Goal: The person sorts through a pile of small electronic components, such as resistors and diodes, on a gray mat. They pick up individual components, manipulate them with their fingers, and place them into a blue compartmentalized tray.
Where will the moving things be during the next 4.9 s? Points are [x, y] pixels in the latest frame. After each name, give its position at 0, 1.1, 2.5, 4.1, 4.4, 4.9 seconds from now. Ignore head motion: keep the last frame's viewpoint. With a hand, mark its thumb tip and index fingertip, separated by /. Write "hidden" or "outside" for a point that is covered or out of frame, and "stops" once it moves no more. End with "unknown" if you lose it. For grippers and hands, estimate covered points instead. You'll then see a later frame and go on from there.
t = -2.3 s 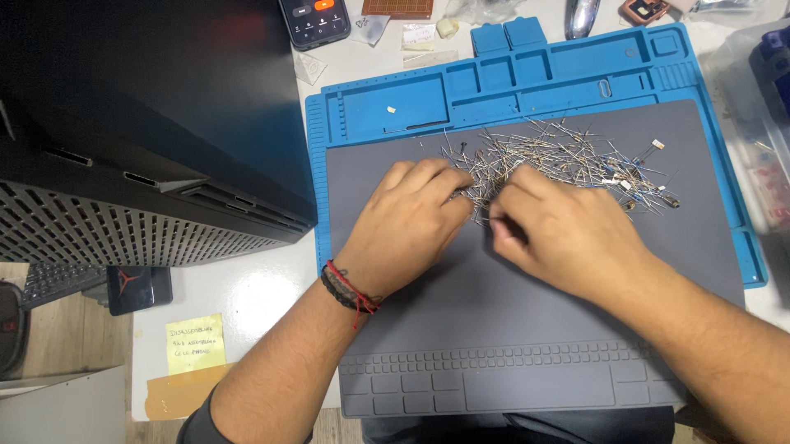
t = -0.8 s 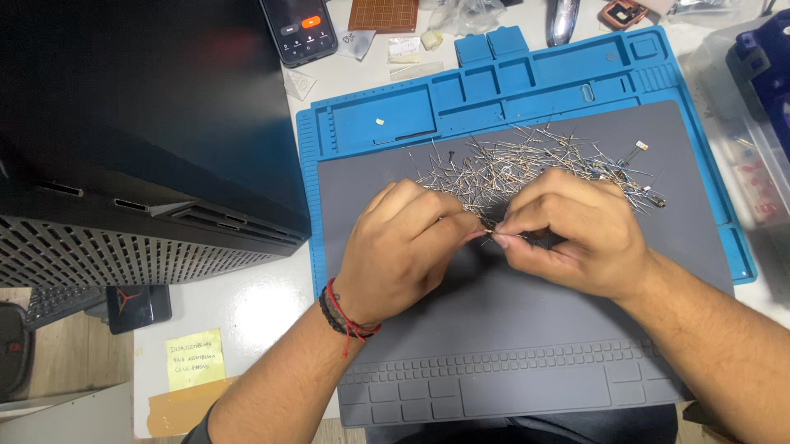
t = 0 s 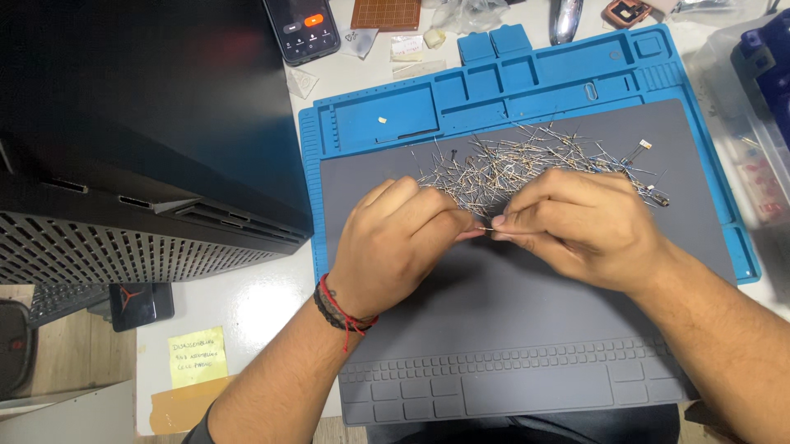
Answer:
left hand: [473, 218]/[466, 223] [464, 226]/[482, 226] [475, 226]/[477, 225] [402, 198]/[404, 191] [427, 230]/[413, 220] [441, 225]/[422, 236]
right hand: [499, 231]/[506, 230] [502, 224]/[508, 221] [506, 228]/[510, 213] [658, 217]/[643, 168] [464, 240]/[466, 219] [461, 235]/[455, 215]

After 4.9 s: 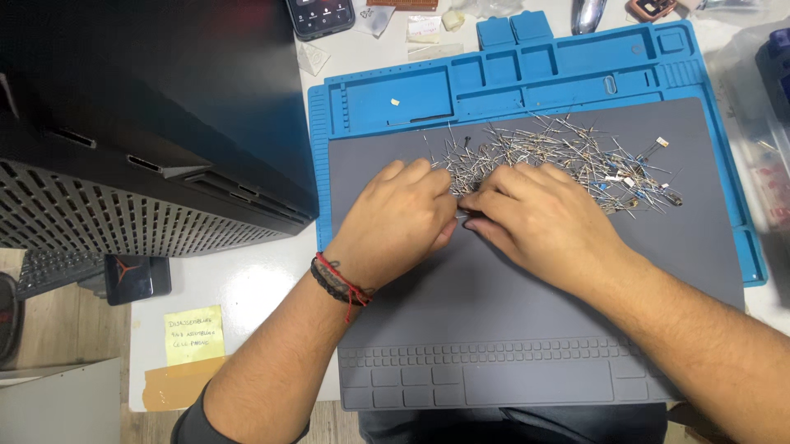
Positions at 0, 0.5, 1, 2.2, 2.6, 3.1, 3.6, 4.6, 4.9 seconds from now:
small resistor with wire leads: hidden [477, 203] [499, 196] [499, 207] [500, 212] [500, 221] [503, 219] [507, 200] [506, 207]
left hand: [452, 213]/[432, 223] [474, 203]/[451, 205] [495, 211]/[496, 193] [483, 206]/[494, 203] [486, 210]/[484, 209] [491, 218]/[483, 216] [490, 218]/[484, 216] [495, 212]/[494, 196] [501, 216]/[504, 207]
right hand: [471, 224]/[466, 204] [486, 205]/[488, 197] [503, 198]/[502, 198] [508, 210]/[507, 202] [504, 216]/[513, 207] [506, 222]/[511, 217] [510, 216]/[518, 213] [518, 205]/[522, 191] [510, 206]/[512, 191]

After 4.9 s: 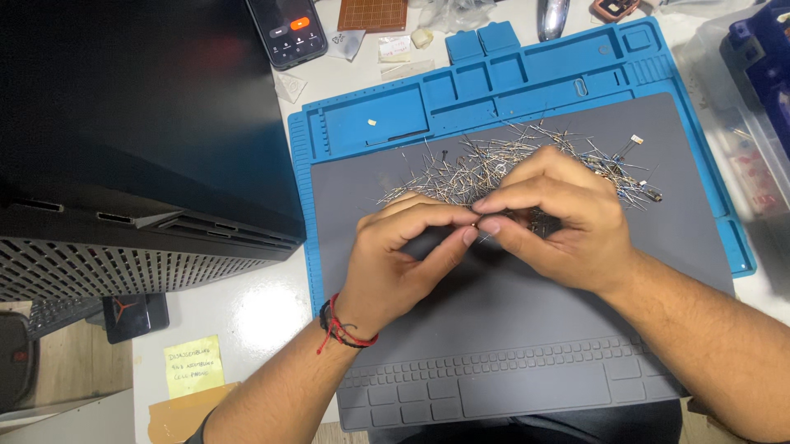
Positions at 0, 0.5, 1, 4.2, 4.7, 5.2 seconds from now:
left hand: [472, 231]/[474, 222] [472, 231]/[469, 232] [473, 234]/[467, 237] [500, 269]/[490, 255] [498, 268]/[489, 251] [450, 245]/[447, 247]
right hand: [482, 220]/[482, 205] [492, 218]/[484, 215] [490, 222]/[483, 221] unknown

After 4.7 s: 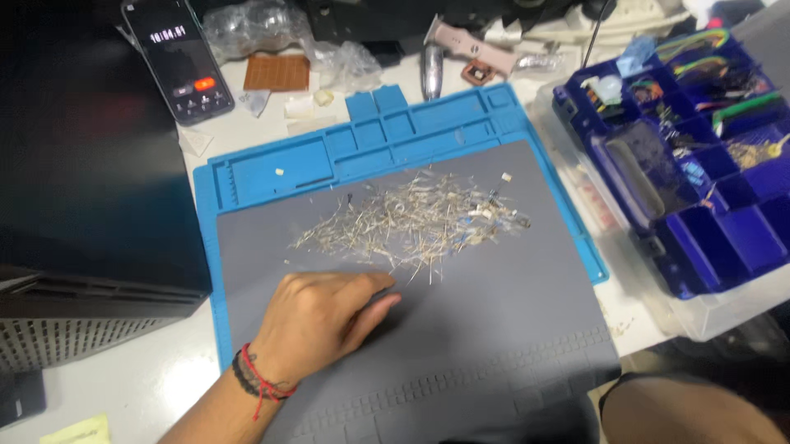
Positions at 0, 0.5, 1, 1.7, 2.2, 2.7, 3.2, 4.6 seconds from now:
left hand: [395, 300]/[386, 285] [353, 283]/[351, 286] [366, 282]/[344, 286] [361, 270]/[359, 250] [348, 252]/[349, 249] [352, 261]/[359, 257] [357, 261]/[358, 251] [351, 258]/[346, 254]

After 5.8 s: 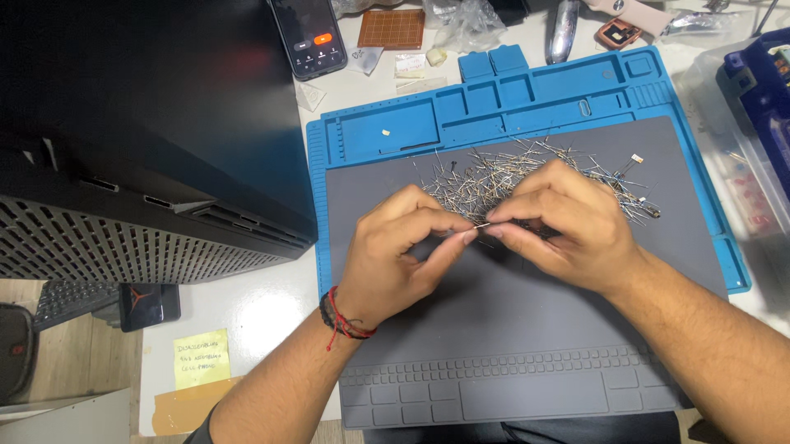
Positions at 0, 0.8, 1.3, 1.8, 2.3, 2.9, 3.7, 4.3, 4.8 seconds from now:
small resistor with wire leads: [480, 226] [488, 242] hidden hidden hidden hidden hidden hidden hidden
left hand: [468, 233]/[472, 229] [485, 245]/[483, 234] [465, 226]/[464, 202] [426, 208]/[435, 199] [421, 228]/[423, 220] [449, 234]/[438, 236] [451, 220]/[446, 222] [461, 226]/[450, 230] [459, 228]/[451, 233]
right hand: [490, 221]/[492, 219] [498, 240]/[506, 235] outside outside/[785, 153] [467, 246]/[475, 231] [475, 233]/[481, 226] [481, 225]/[477, 211] [475, 227]/[481, 217] [482, 228]/[477, 222]

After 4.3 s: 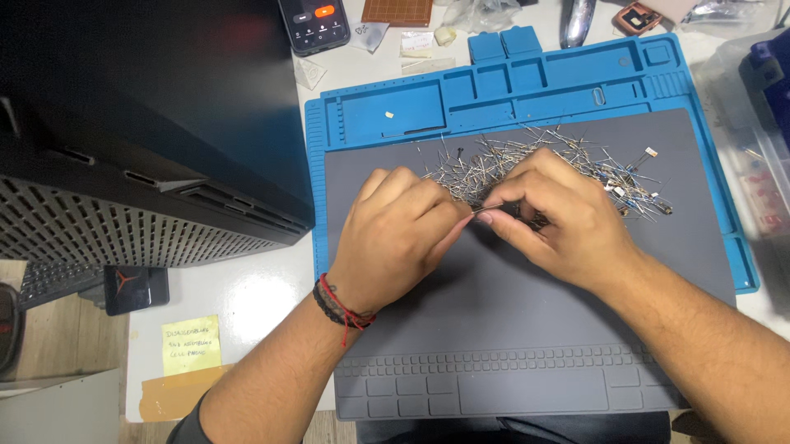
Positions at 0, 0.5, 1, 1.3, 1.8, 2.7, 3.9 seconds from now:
left hand: [470, 212]/[458, 217] [469, 214]/[460, 220] [464, 209]/[469, 216] [481, 217]/[479, 199] [479, 222]/[480, 209] [486, 226]/[481, 221] [475, 221]/[478, 218]
right hand: [484, 215]/[491, 204] [492, 215]/[487, 209] [497, 213]/[495, 208] [493, 219]/[514, 195] [494, 217]/[504, 210] [499, 214]/[507, 216] [504, 216]/[517, 199]

